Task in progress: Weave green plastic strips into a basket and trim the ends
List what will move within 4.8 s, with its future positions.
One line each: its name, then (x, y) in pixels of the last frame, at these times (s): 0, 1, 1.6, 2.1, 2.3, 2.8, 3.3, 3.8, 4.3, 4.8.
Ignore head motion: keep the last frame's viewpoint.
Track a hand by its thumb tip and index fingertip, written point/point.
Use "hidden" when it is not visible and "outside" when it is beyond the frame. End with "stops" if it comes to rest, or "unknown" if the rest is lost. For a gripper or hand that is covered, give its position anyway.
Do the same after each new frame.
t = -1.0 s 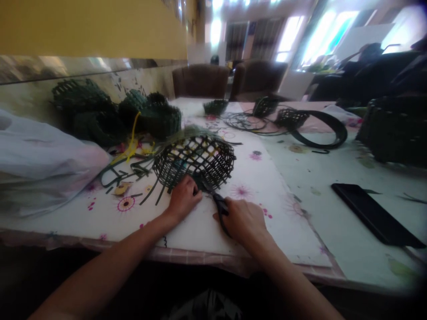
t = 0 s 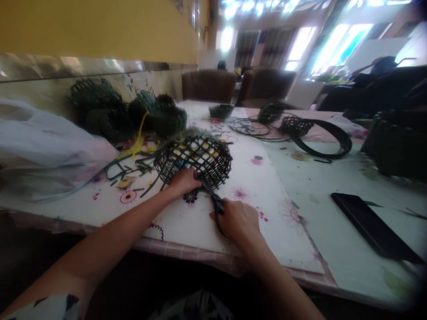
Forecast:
unfinished green woven basket: (193, 160) (193, 160) (188, 163) (185, 158) (190, 162) stops
black-handled scissors: (216, 200) (215, 199) (217, 199) (216, 198) (218, 198) (218, 197) (217, 197) (217, 197) (217, 197) (248, 201)
left hand: (200, 184)/(196, 179) (200, 183)/(197, 181) (198, 182)/(196, 180) (198, 180)/(196, 178) (198, 182)/(199, 179) (200, 193)/(199, 181) (199, 189)/(199, 182) stops
right hand: (217, 211)/(226, 210) (217, 211)/(225, 209) (217, 213)/(224, 209) (215, 212)/(224, 209) (218, 211)/(226, 209) (218, 211)/(227, 208) (219, 212)/(227, 208) (219, 211)/(227, 208) (218, 211)/(227, 208) (249, 215)/(255, 203)

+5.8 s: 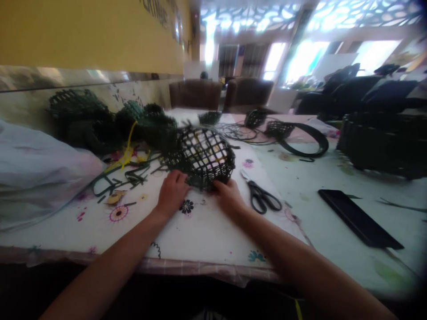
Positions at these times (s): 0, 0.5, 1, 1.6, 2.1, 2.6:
unfinished green woven basket: (200, 156) (200, 150) (199, 153) (192, 156) (199, 156) (197, 164)
left hand: (189, 185)/(188, 181) (192, 179)/(193, 189) (192, 180)/(192, 195) (188, 177)/(186, 179) (178, 169)/(177, 186) (177, 171)/(173, 157)
right hand: (213, 181)/(213, 179) (213, 181)/(213, 177) (213, 187)/(211, 185) (202, 188)/(201, 186) (212, 178)/(212, 183) (227, 163)/(232, 152)

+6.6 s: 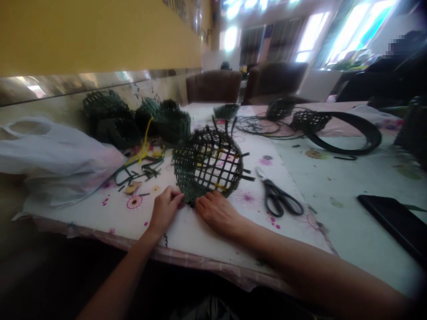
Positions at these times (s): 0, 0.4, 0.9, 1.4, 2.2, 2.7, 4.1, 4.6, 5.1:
unfinished green woven basket: (208, 164) (210, 165) (209, 164) (210, 166) (212, 172) (215, 172) (219, 174) (221, 174) (222, 176)
left hand: (183, 193)/(180, 198) (183, 192)/(183, 196) (184, 192)/(181, 203) (180, 183)/(180, 185) (188, 202)/(186, 194) (188, 204)/(186, 196) (189, 205)/(187, 197) (190, 207)/(187, 200) (190, 208)/(187, 202)
right hand: (199, 207)/(200, 210) (199, 206)/(201, 207) (199, 209)/(200, 211) (203, 207)/(202, 209) (209, 205)/(207, 212) (208, 210)/(206, 213) (210, 208)/(210, 211) (210, 209)/(209, 211) (206, 209)/(206, 213)

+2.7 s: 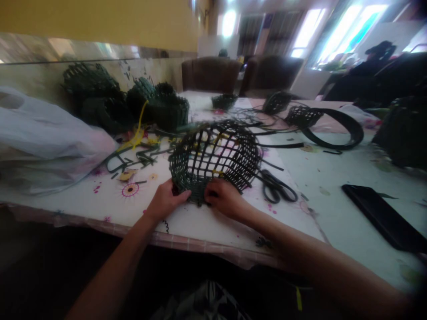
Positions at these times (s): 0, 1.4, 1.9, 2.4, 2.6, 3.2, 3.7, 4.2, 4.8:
unfinished green woven basket: (215, 161) (219, 162) (222, 163) (224, 165) (219, 162) (212, 160) (209, 161) (203, 157) (209, 150)
left hand: (190, 191)/(186, 184) (191, 193)/(187, 185) (192, 194)/(188, 187) (192, 196)/(188, 190) (191, 194)/(186, 189) (187, 189)/(183, 186) (182, 185)/(179, 181) (183, 187)/(184, 183) (177, 177)/(169, 160)
right hand: (209, 198)/(207, 201) (211, 196)/(211, 199) (211, 197)/(210, 199) (206, 197)/(207, 201) (210, 193)/(209, 195) (212, 190)/(209, 198) (214, 203)/(215, 202) (219, 191)/(219, 196) (248, 158)/(247, 146)

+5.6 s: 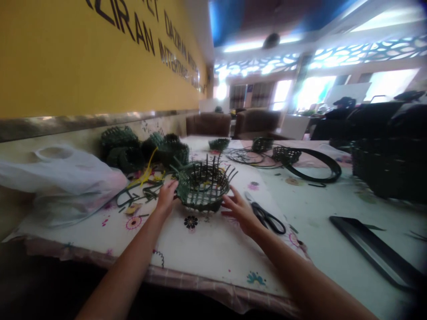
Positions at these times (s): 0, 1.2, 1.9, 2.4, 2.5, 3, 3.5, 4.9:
unfinished green woven basket: (203, 186) (207, 184) (214, 187) (222, 188) (225, 189) (231, 191) stops
left hand: (179, 181)/(179, 180) (179, 185)/(177, 188) (188, 192)/(190, 190) (197, 196)/(197, 194) (199, 199)/(199, 195) (201, 203)/(201, 200) (202, 206)/(202, 203) (203, 205)/(202, 198)
right hand: (224, 194)/(229, 184) (225, 198)/(234, 176) (237, 194)/(240, 173) (243, 183)/(241, 177) (222, 191)/(217, 194) (208, 200)/(205, 201) (209, 200)/(205, 204) (211, 202)/(207, 202)

